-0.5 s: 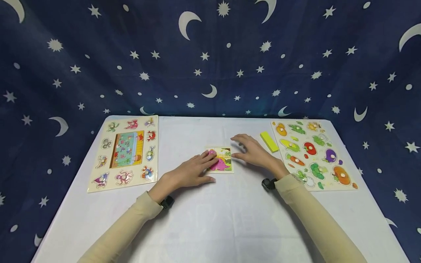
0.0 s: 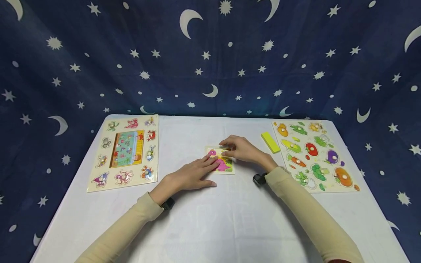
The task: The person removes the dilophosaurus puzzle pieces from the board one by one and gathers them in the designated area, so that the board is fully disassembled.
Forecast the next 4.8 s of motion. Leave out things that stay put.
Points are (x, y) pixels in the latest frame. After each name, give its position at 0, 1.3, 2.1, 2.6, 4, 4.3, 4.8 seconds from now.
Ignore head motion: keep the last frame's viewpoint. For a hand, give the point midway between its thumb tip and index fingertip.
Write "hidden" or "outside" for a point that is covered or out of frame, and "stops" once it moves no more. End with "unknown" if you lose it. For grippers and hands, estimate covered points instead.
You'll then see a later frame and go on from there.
pink dinosaur head puzzle piece: (212, 152) (212, 152) (212, 152) (212, 153) (234, 148) (241, 149) (244, 151)
right hand: (222, 151) (216, 150) (216, 150) (216, 149) (235, 144) (243, 146) (246, 147)

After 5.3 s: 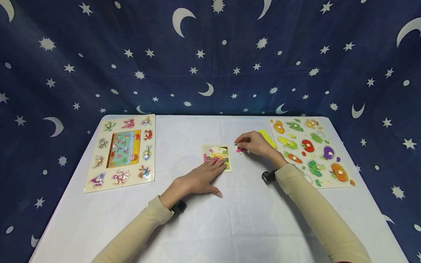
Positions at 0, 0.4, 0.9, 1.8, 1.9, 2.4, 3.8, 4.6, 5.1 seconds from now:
pale sky puzzle piece: (216, 150) (216, 150) (216, 150) (216, 149) (215, 149) (216, 147) (250, 148) (250, 150) hidden
right hand: (238, 144) (224, 145) (219, 148) (218, 148) (218, 148) (218, 145) (252, 145) (252, 146) (234, 145)

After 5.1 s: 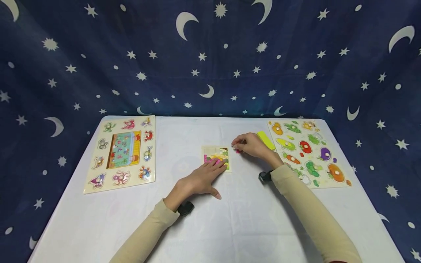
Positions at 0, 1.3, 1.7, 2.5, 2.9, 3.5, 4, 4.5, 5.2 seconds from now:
green and brown foliage corner puzzle piece: (224, 150) (224, 150) (231, 149) (254, 151) (257, 151) (262, 151) stops
right hand: (235, 146) (227, 149) (233, 146) (256, 148) (260, 148) (264, 148) (263, 148) (251, 148) (224, 153)

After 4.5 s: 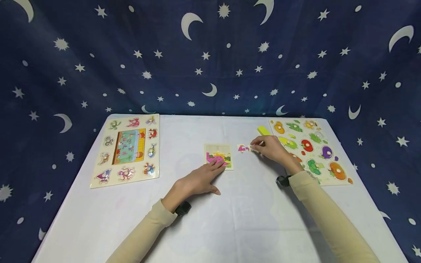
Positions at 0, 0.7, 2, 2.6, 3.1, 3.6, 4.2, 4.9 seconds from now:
pink dinosaur neck puzzle piece: (210, 156) (210, 156) (210, 156) (211, 155) (216, 152) (232, 154) (244, 155) (243, 157)
right hand: (253, 146) (226, 150) (215, 154) (216, 154) (220, 149) (237, 151) (249, 155) (245, 153)

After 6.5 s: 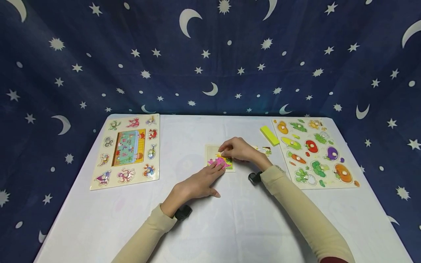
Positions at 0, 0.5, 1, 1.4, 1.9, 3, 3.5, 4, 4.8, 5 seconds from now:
pink and yellow dinosaur back puzzle piece: (220, 158) (220, 157) (223, 155) (234, 156) (250, 157) (257, 159) stops
right hand: (222, 154) (222, 153) (225, 151) (236, 150) (252, 152) (260, 154) (258, 153) (240, 153) (227, 156) (227, 156)

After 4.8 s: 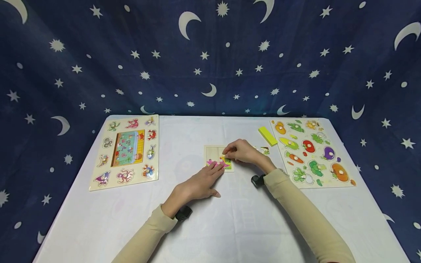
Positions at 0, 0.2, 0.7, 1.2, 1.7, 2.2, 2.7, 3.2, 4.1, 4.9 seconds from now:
yellow-green puzzle piece with orange spot: (226, 159) (226, 159) (226, 158) (233, 155) (253, 155) (267, 159) (267, 160) hidden hidden hidden
right hand: (226, 156) (226, 156) (227, 155) (234, 151) (255, 152) (269, 155) (269, 158) (259, 157) (230, 161) (229, 161)

